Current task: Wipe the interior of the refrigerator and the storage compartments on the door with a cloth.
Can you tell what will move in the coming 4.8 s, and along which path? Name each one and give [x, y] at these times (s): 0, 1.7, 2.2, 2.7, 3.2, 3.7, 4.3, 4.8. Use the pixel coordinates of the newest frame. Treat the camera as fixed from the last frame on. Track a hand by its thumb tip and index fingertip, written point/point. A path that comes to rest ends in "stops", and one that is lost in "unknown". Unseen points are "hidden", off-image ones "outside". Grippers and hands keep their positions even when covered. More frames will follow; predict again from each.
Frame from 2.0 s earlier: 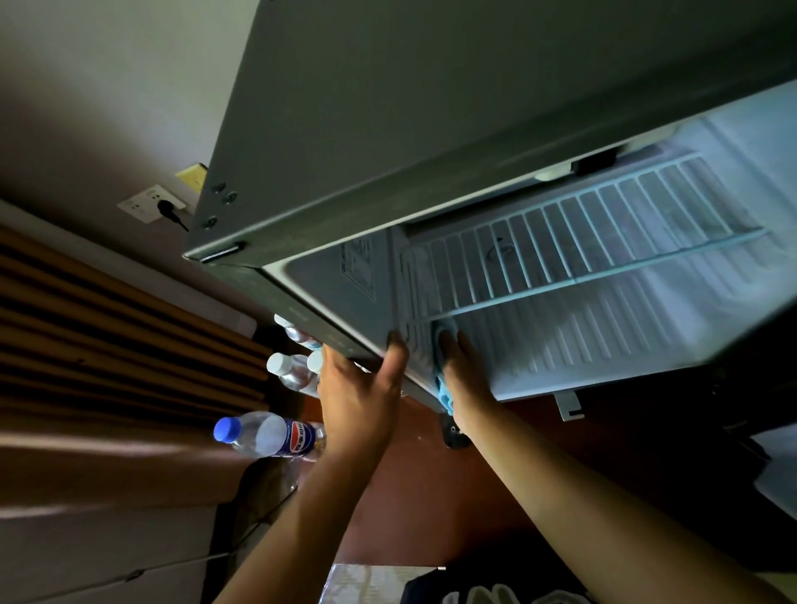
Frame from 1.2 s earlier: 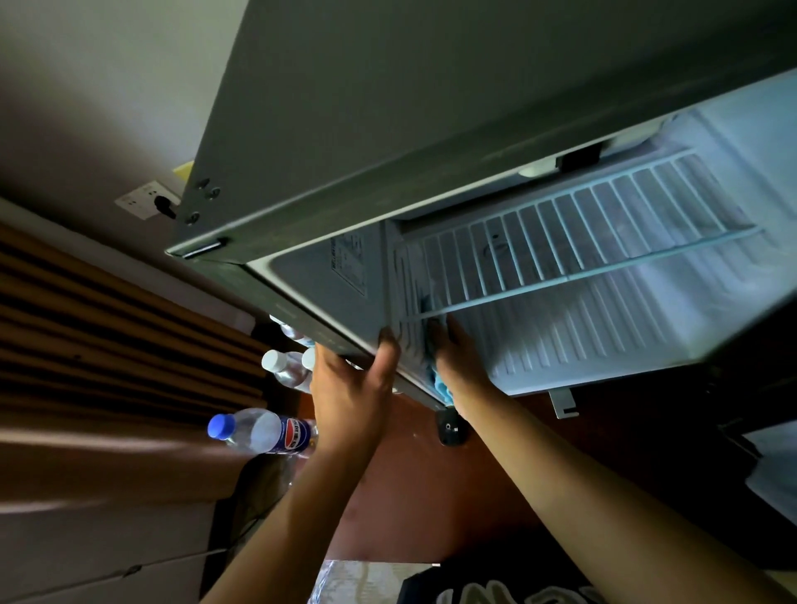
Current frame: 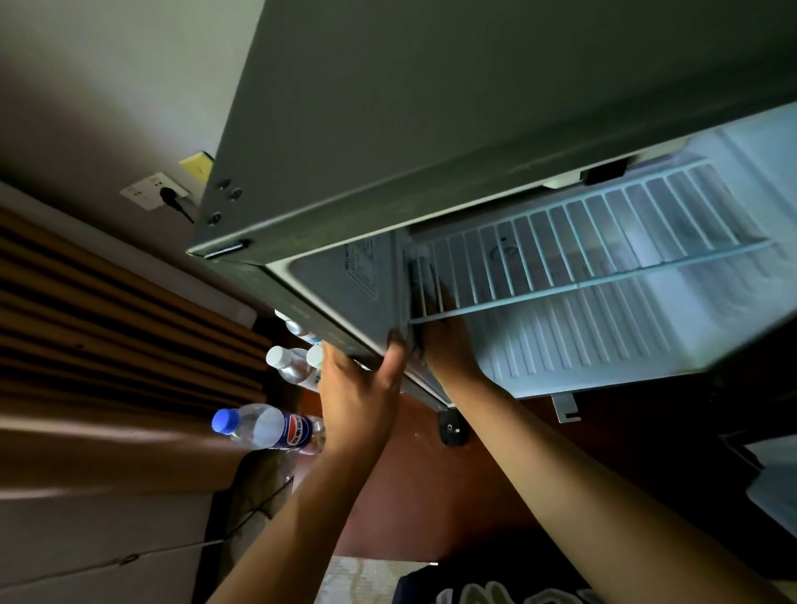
light blue cloth: [421, 284] [435, 283] [437, 294] [440, 305] [429, 277] [427, 273] [437, 285] [436, 281]

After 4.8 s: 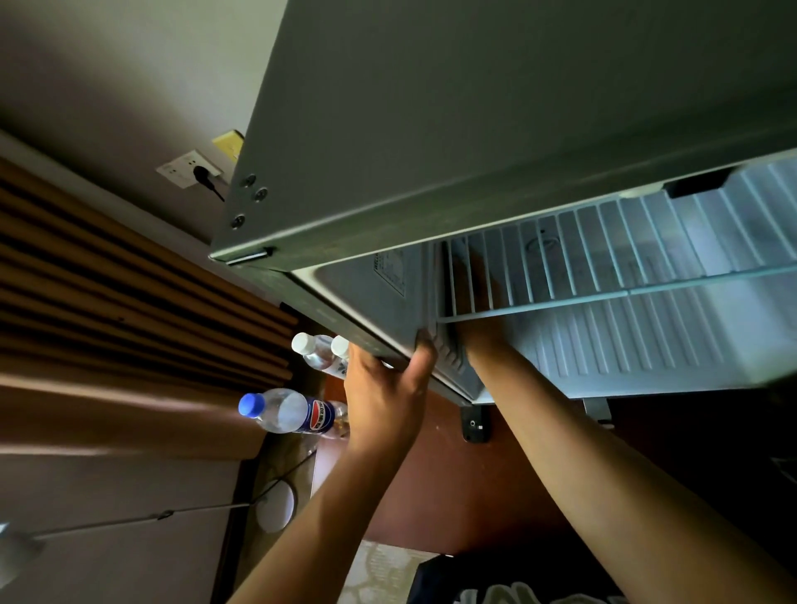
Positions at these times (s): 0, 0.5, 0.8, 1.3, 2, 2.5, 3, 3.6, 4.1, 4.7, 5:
light blue cloth: [467, 276] [467, 272] [466, 270] [467, 304] [473, 396] [475, 384] [477, 401] [516, 372] [515, 361] [512, 348] [518, 353]
left hand: [426, 336]/[417, 352] [428, 340]/[416, 343] [427, 337]/[411, 352] [426, 337]/[405, 339] [427, 333]/[396, 319] [430, 339]/[402, 319] [433, 341]/[398, 318] [440, 352]/[414, 335] [443, 354]/[420, 337] [446, 351]/[420, 329] [465, 377]/[449, 355]
right hand: [456, 280]/[446, 280] [452, 287]/[446, 283] [461, 277]/[465, 271] [466, 305]/[451, 314] [469, 368]/[465, 365] [471, 344]/[464, 349] [479, 365]/[473, 370] [492, 407]/[493, 382] [491, 398]/[497, 356] [501, 388]/[489, 354] [484, 384]/[486, 347]

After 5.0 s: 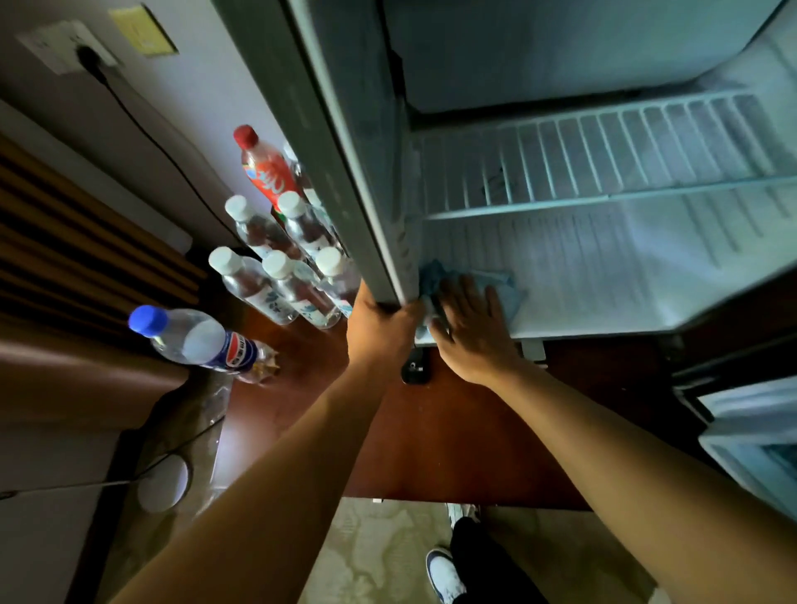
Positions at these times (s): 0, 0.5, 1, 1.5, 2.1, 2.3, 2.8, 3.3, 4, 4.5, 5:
light blue cloth: [468, 293] [466, 288] [469, 287] [467, 279] [471, 281] [473, 284] [468, 255] [468, 267] [467, 237] [468, 249] [480, 260]
left hand: [423, 300]/[404, 281] [418, 308]/[406, 287] [419, 303]/[407, 298] [418, 303]/[402, 296] [419, 304]/[405, 296] [418, 304]/[407, 298] [419, 305]/[400, 294] [418, 300]/[398, 289] [416, 304]/[399, 289] [416, 305]/[402, 292] [417, 306]/[404, 295]
right hand: [433, 322]/[435, 287] [426, 320]/[427, 278] [434, 318]/[432, 285] [429, 314]/[429, 269] [427, 317]/[432, 270] [430, 316]/[433, 273] [422, 282]/[427, 244] [422, 290]/[429, 253] [419, 267]/[424, 227] [433, 278]/[433, 241] [439, 290]/[440, 252]

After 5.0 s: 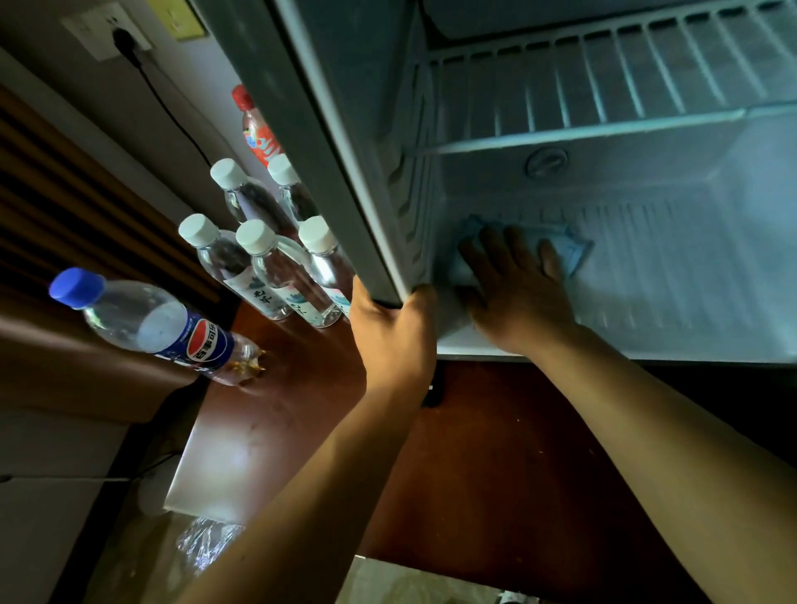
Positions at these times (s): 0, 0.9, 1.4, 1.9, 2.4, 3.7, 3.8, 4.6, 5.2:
light blue cloth: [517, 250] [517, 258] [516, 246] [515, 255] [549, 290] [554, 316] [555, 307] [558, 290] [552, 259]
left hand: [425, 295]/[408, 279] [423, 289]/[403, 273] [425, 295]/[404, 282] [424, 292]/[401, 274] [424, 294]/[403, 270] [463, 405]/[425, 339] [485, 420]/[469, 354] [485, 372]/[474, 321] [487, 375]/[469, 321]
right hand: [461, 286]/[465, 240] [463, 296]/[468, 247] [464, 281]/[468, 237] [458, 291]/[467, 244] [495, 327]/[500, 276] [507, 367]/[499, 308] [509, 357]/[501, 300] [509, 337]/[499, 282] [504, 301]/[497, 253]

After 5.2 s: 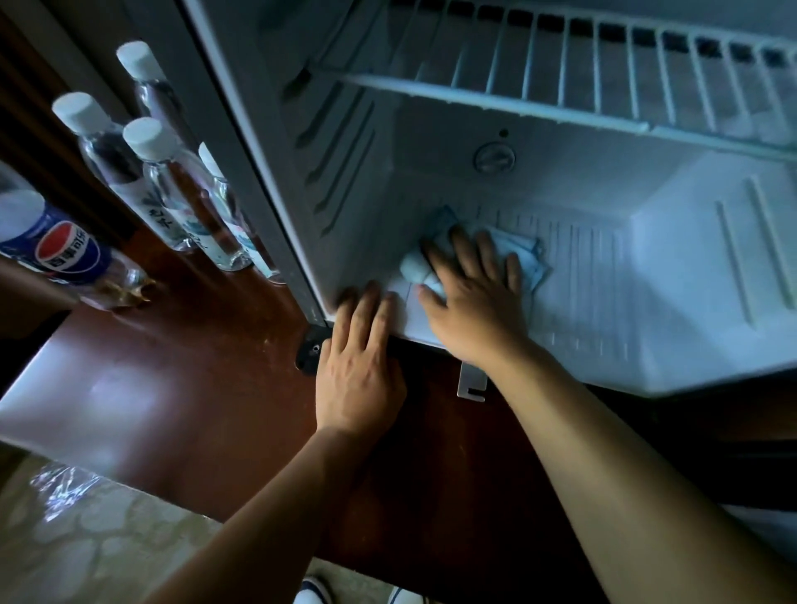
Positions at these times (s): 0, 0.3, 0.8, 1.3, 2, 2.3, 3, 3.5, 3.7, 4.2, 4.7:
light blue cloth: [476, 255] [475, 264] [480, 237] [479, 252] [481, 238] [479, 268] [486, 242] [490, 260] [491, 234] [488, 275] [491, 236]
right hand: [421, 286]/[427, 237] [416, 296]/[423, 246] [423, 263]/[433, 216] [417, 274]/[437, 236] [429, 259]/[439, 218] [430, 297]/[438, 251] [431, 265]/[447, 219] [441, 287]/[454, 240] [444, 255]/[459, 211] [436, 302]/[453, 254] [437, 258]/[450, 216]

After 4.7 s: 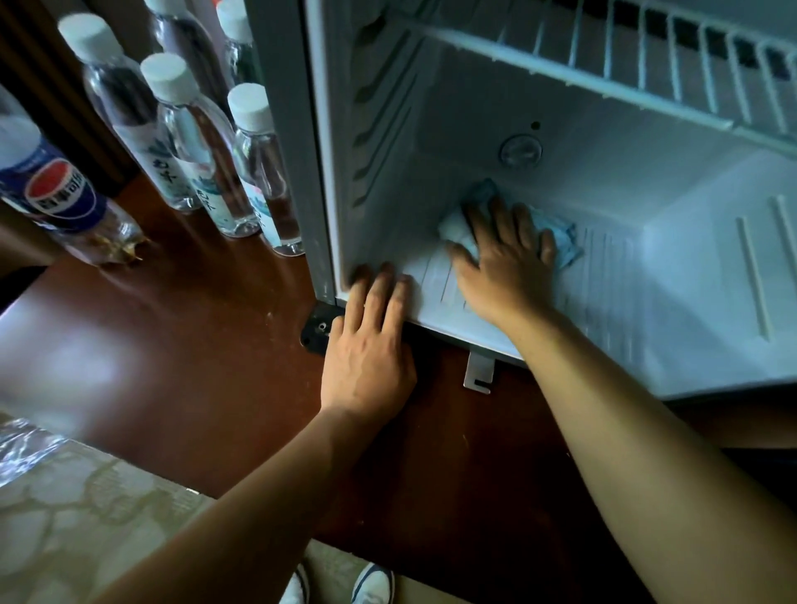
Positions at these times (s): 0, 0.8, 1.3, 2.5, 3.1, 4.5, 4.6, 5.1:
light blue cloth: [508, 230] [508, 283] [507, 279] [526, 293] [533, 270] [531, 285] [531, 282] [538, 243]
left hand: [398, 344]/[395, 281] [399, 346]/[398, 279] [398, 348]/[397, 282] [408, 354]/[429, 299] [404, 361]/[427, 299] [409, 355]/[427, 300] [413, 352]/[427, 299] [408, 358]/[428, 296]
right hand: [451, 247]/[468, 206] [456, 296]/[466, 260] [458, 289]/[473, 253] [473, 314]/[490, 274] [485, 283]/[496, 240] [475, 293]/[495, 252] [477, 289]/[496, 249] [486, 246]/[508, 211]

